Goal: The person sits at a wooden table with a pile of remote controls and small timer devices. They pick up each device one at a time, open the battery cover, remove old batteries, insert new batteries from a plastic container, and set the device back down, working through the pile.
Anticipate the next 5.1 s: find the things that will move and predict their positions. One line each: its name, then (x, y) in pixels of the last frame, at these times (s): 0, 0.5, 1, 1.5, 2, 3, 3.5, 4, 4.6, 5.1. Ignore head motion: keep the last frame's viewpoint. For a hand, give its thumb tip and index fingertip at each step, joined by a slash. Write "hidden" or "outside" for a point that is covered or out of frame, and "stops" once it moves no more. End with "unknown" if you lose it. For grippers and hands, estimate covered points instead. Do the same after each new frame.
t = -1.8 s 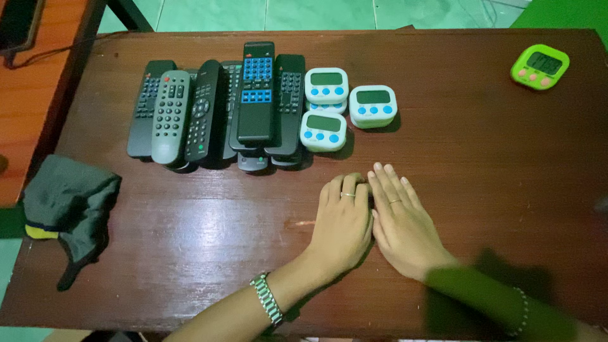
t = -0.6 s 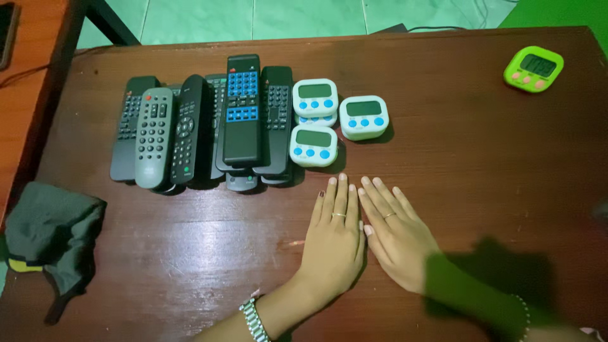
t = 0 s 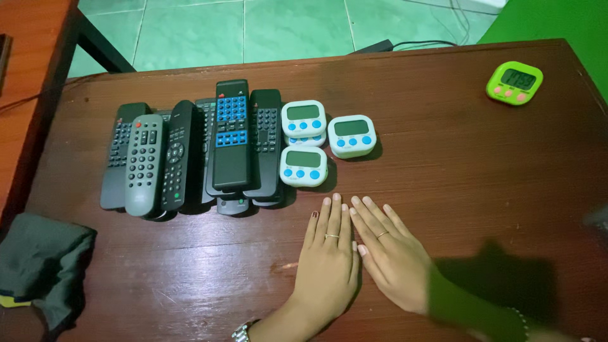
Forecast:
gray remote control: (144, 165) (144, 165) (144, 165) (144, 165) (144, 165) (146, 165) (108, 155) (377, 205) (403, 217) (472, 149)
left hand: (354, 247)/(344, 209) (355, 247)/(344, 210) (354, 250)/(346, 210) (371, 257)/(378, 233) (337, 269)/(332, 238) (190, 204)/(167, 172) (135, 179)/(105, 179) (386, 258)/(383, 216) (370, 243)/(366, 202) (156, 180)/(122, 168)
right hand: (361, 248)/(353, 209) (361, 249)/(353, 210) (363, 252)/(357, 215) (400, 289)/(394, 257) (354, 275)/(348, 230) (291, 272)/(272, 242) (292, 273)/(272, 245) (404, 243)/(404, 205) (436, 214)/(447, 187) (485, 175)/(498, 161)

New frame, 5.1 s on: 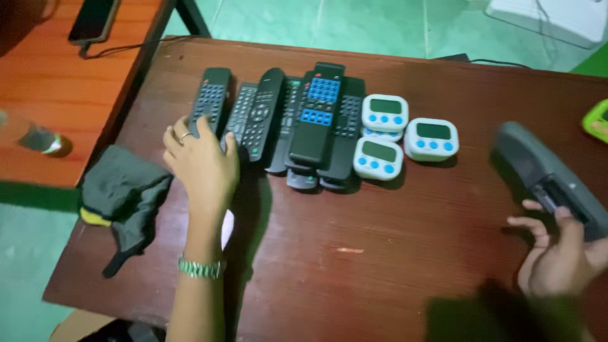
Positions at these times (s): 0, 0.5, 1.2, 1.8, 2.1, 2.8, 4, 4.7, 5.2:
gray remote control: (551, 182) (492, 172) (511, 171) stops
black remote control with gray buttons: (208, 109) (189, 65) (445, 220) (426, 207) (418, 206) (419, 209) (417, 203) (429, 211) (428, 216)
black AA battery: hidden (205, 115) (422, 271) (417, 261) (418, 262) (418, 264) (417, 254) (422, 259) (419, 266)
black AA battery: hidden (195, 116) (304, 191) (407, 262) (407, 263) (409, 264) (406, 255) (413, 261) (410, 268)
left hand: (228, 135)/(205, 116) (167, 97)/(209, 98) (404, 277)/(417, 229) (402, 283)/(402, 211) (402, 288)/(399, 211) (413, 289)/(411, 215) (404, 284)/(412, 208) (407, 292)/(411, 209) (406, 295)/(407, 214)
right hand: (557, 215)/(578, 203) (487, 204)/(501, 183) (424, 271)/(433, 243) (413, 280)/(434, 225) (411, 273)/(422, 237) (424, 264)/(429, 245) (410, 278)/(420, 243) (408, 284)/(428, 274) (411, 280)/(419, 262)

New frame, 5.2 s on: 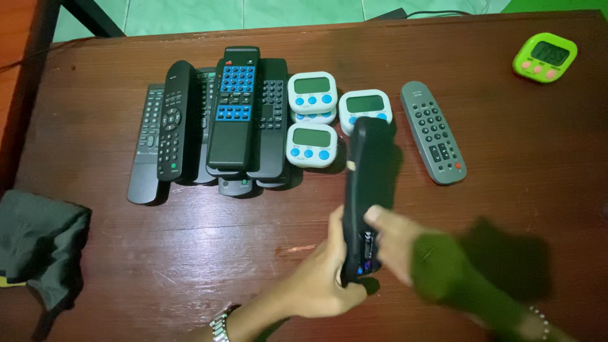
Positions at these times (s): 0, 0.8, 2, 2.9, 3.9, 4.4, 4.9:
black remote control with gray buttons: (366, 198) (355, 191) (368, 196) (347, 186) (380, 189) (358, 179) (355, 191)
black AA battery: (369, 251) (364, 246) (385, 290) (388, 298) (388, 298) (382, 298) hidden
left hand: (361, 284)/(348, 199) (352, 276)/(346, 190) (367, 280)/(351, 203) (356, 271)/(335, 207) (377, 269)/(352, 201) (360, 255)/(328, 199) (361, 256)/(323, 206)
right hand: (366, 265)/(368, 246) (364, 269)/(362, 232) (370, 243)/(356, 235) (367, 250)/(363, 214) (379, 251)/(369, 210) (400, 312)/(398, 278) (522, 237)/(535, 207)

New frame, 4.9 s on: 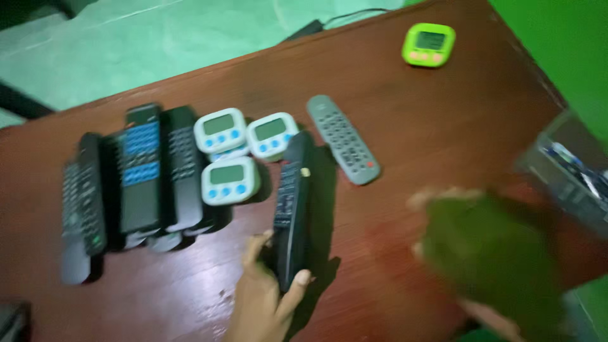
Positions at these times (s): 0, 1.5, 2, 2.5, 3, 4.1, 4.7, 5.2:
black remote control with gray buttons: (293, 209) (346, 118) stops
white timer with blue buttons: (272, 134) (287, 162) (302, 213) (294, 252) (297, 250) (286, 246) stops
small white battery cover: hidden hidden (310, 232) (311, 249) (315, 256) (283, 198) stops
left hand: (304, 272)/(260, 231) (303, 190)/(275, 136) (302, 255)/(272, 200) (311, 277)/(294, 213) (308, 264)/(294, 233) (303, 270)/(284, 206) stops
right hand: (430, 223)/(434, 194) (320, 257)/(330, 195) (320, 223)/(316, 199) (306, 259)/(300, 223) (316, 247)/(300, 220) (312, 269)/(295, 219) (309, 268)/(314, 240) (311, 268)/(336, 254)

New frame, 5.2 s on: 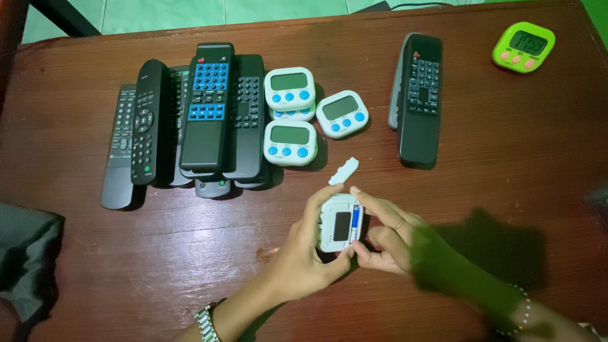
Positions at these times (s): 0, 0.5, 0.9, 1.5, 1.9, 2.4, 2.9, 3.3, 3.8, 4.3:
white timer with blue buttons: (340, 223) (339, 224) (340, 222) (343, 218) (345, 218) (343, 217) (344, 217) (344, 217) (345, 218) (359, 227)
left hand: (352, 253)/(341, 184) (352, 253)/(340, 184) (349, 249)/(343, 184) (355, 254)/(340, 185) (356, 245)/(346, 188) (354, 246)/(342, 186) (353, 246)/(342, 185) (354, 245)/(342, 186) (356, 247)/(346, 190) (360, 259)/(361, 211)
right hand: (354, 249)/(386, 240) (356, 249)/(390, 246) (358, 250)/(392, 245) (353, 250)/(367, 187) (351, 244)/(357, 183) (354, 240)/(357, 185) (358, 235)/(358, 184) (360, 234)/(356, 184) (366, 236)/(357, 186) (361, 239)/(361, 196)

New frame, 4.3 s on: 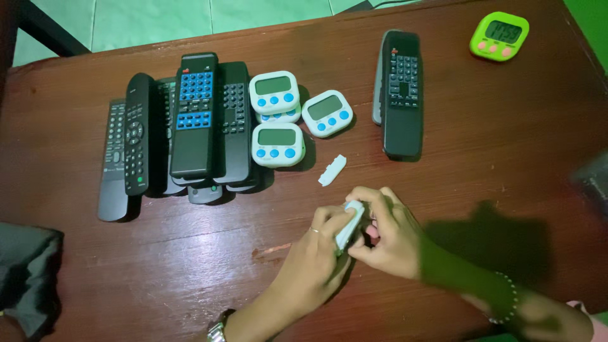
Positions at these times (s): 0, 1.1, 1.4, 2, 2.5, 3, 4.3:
white timer with blue buttons: (349, 225) (335, 227) (337, 227) (334, 224) (314, 227) (315, 228) (328, 226)
blue and white battery: hidden (351, 222) (353, 220) (350, 220) (330, 225) (332, 227) (345, 222)
left hand: (351, 257)/(348, 210) (352, 249)/(330, 200) (351, 249)/(331, 200) (349, 245)/(326, 196) (335, 248)/(305, 200) (336, 250)/(306, 202) (346, 248)/(322, 195)
right hand: (352, 237)/(349, 195) (348, 247)/(340, 188) (354, 242)/(342, 190) (352, 238)/(341, 186) (509, 69)/(533, 49) (510, 53)/(542, 20) (349, 243)/(330, 195)

